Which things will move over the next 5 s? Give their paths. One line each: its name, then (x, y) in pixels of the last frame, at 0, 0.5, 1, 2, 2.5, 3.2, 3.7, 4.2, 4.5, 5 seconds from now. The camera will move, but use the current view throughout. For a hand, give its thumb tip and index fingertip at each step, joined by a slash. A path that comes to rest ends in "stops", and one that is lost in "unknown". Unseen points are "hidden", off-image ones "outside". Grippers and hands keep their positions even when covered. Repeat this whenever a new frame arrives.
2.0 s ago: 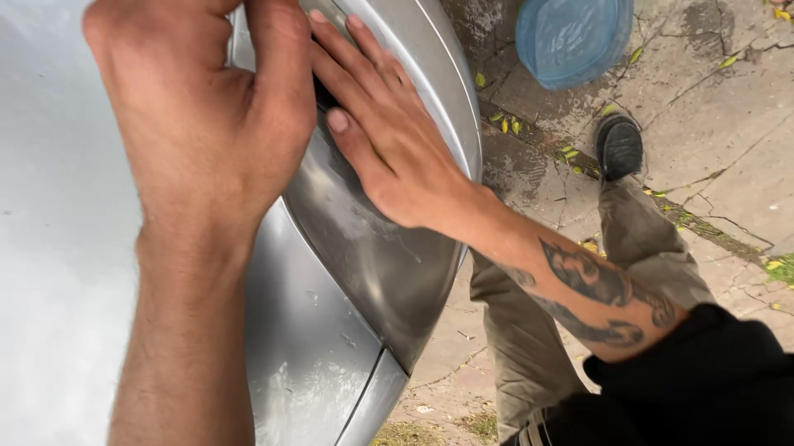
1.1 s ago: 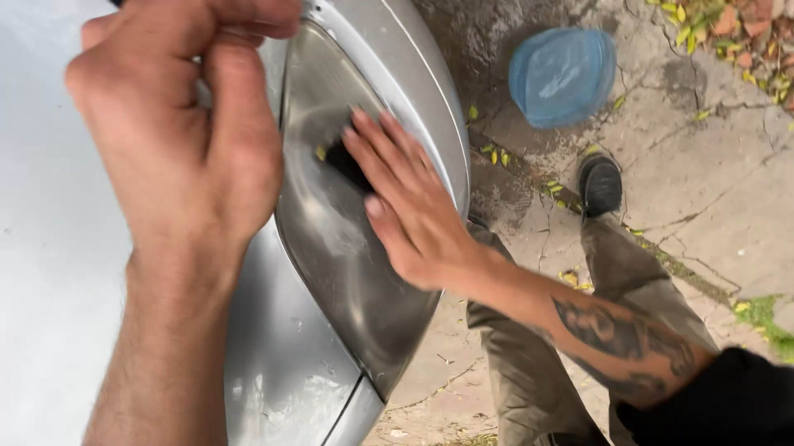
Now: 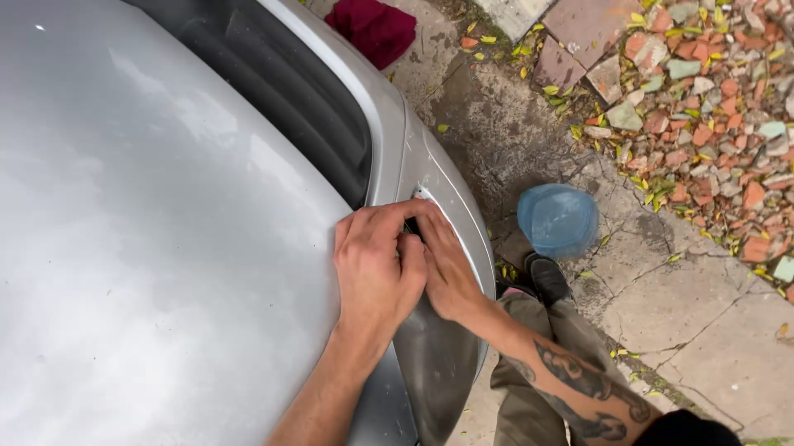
black sandpaper piece with yellow edge: (412, 228) (437, 266) (415, 220) (417, 227) (444, 277) (445, 283) (417, 245) (427, 276) (418, 264) (448, 280)
left hand: (399, 238)/(430, 211) (405, 240)/(431, 214) (340, 224)/(374, 233) (360, 220)/(395, 236) (364, 214)/(401, 232) (370, 209)/(408, 230) (375, 210)/(414, 234) (380, 209)/(419, 234) (383, 210)/(420, 235) (386, 209)/(426, 236)
right hand: (419, 244)/(408, 203) (440, 288)/(434, 247) (420, 237)/(414, 198) (421, 248)/(415, 207) (447, 300)/(441, 256) (446, 303)/(442, 258) (419, 262)/(417, 216) (421, 302)/(424, 247) (413, 285)/(419, 231) (449, 298)/(444, 256)

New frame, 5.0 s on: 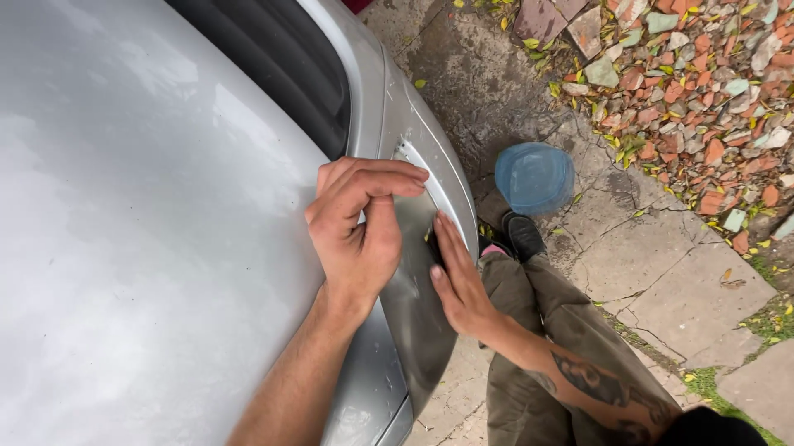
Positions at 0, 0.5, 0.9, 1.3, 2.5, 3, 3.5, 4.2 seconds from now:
black sandpaper piece with yellow edge: (434, 245) (431, 235) (428, 228) (425, 220) (531, 180) (521, 216) (481, 217) (400, 219)
left hand: (376, 167)/(422, 198) (383, 170)/(423, 194) (404, 173)/(445, 204) (406, 184)/(428, 203) unknown
right hand: (437, 265)/(429, 221) (402, 202)/(395, 161) (413, 209)/(400, 175) (430, 243)/(427, 198) (528, 174)/(521, 173) (539, 217)/(518, 196) (410, 256)/(400, 217) (407, 239)/(394, 199)

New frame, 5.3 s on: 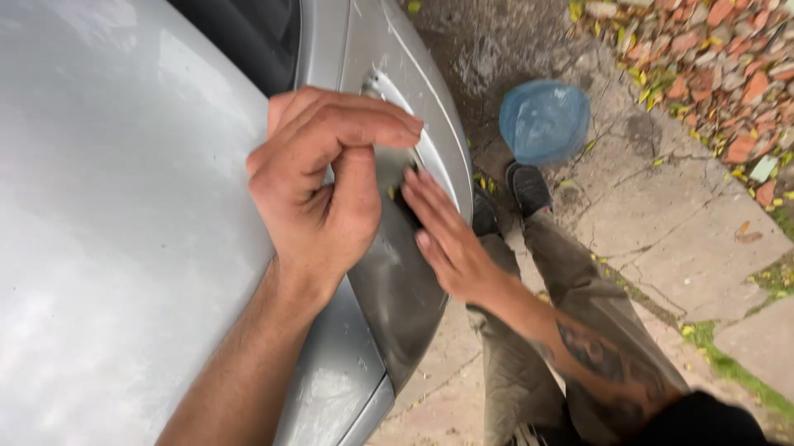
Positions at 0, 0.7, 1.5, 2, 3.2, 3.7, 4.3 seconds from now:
black sandpaper piece with yellow edge: (406, 206) (408, 195) (372, 98) (397, 172) (396, 179) (376, 164) (367, 157)
left hand: (374, 131)/(408, 148) (388, 124)/(414, 146) (392, 131)/(416, 149) (388, 135)/(420, 151) (391, 135)/(424, 155) (374, 126)/(401, 147) (229, 105)/(279, 79)
right hand: (414, 221)/(398, 175) (418, 212)/(400, 168) (392, 173)/(373, 134) (406, 189)/(388, 152) (401, 189)/(389, 143) (383, 192)/(369, 146) (376, 201)/(361, 143)

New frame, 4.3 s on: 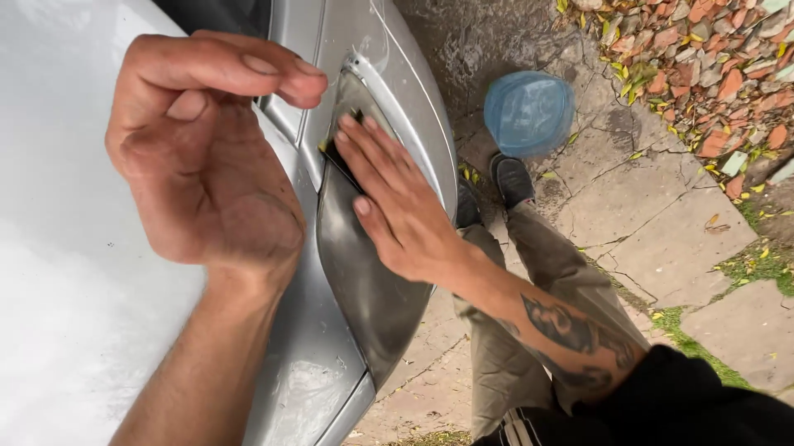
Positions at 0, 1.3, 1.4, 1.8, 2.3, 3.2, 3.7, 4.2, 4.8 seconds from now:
black sandpaper piece with yellow edge: (344, 156) (363, 206) (331, 166) (339, 164) (329, 131) (339, 196) (374, 237) (334, 184) (376, 244)
left hand: (181, 105)/(239, 77) (183, 89)/(243, 57) (181, 89)/(244, 58) (185, 99)/(248, 65) (179, 93)/(264, 61) (203, 92)/(266, 57) (457, 278)/(389, 224) (412, 215)/(377, 179) (442, 255)/(390, 213)
right hand: (354, 203)/(337, 141) (366, 231)/(351, 175) (347, 209)/(333, 148) (343, 206)/(334, 140) (337, 191)/(329, 123) (336, 253)/(331, 181) (461, 219)/(381, 186) (414, 241)/(376, 186) (433, 125)/(417, 81)

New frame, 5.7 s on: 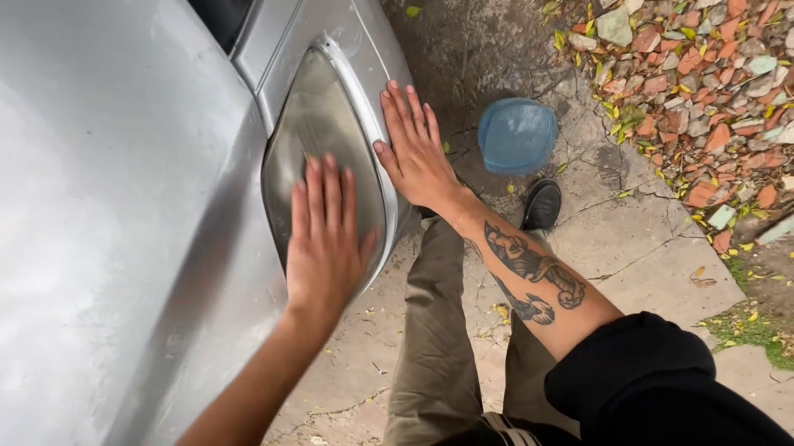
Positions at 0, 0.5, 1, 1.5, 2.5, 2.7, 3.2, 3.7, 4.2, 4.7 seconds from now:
black sandpaper piece with yellow edge: hidden hidden hidden hidden hidden (332, 140) (309, 59) (349, 145) hidden hidden
left hand: (374, 214)/(341, 153) (390, 207)/(350, 139) (395, 209)/(361, 136) (393, 201)/(359, 126) (384, 186)/(352, 118) (386, 208)/(358, 138) (385, 153)/(345, 87) (389, 211)/(370, 136) (383, 179)/(354, 111) (385, 240)/(371, 174)

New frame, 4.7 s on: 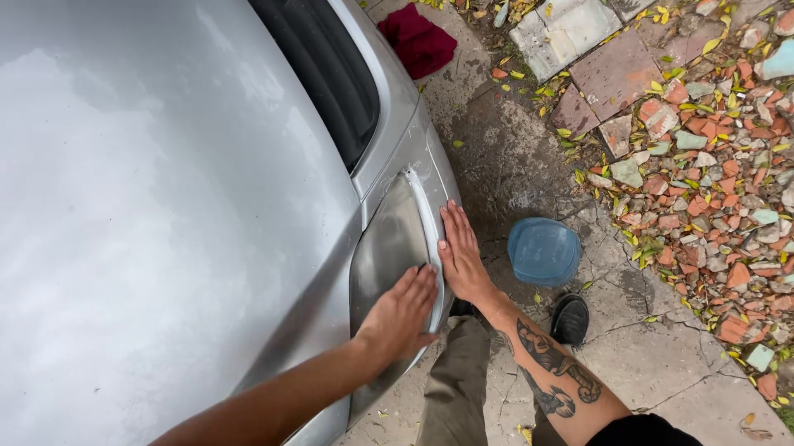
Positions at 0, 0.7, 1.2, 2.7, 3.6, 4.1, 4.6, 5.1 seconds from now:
left hand: (434, 329)/(430, 272) (442, 302)/(429, 246) (442, 322)/(432, 260) (438, 314)/(426, 259) (425, 342)/(432, 296) (424, 293)/(424, 250) (423, 334)/(418, 296) (430, 274)/(409, 239)

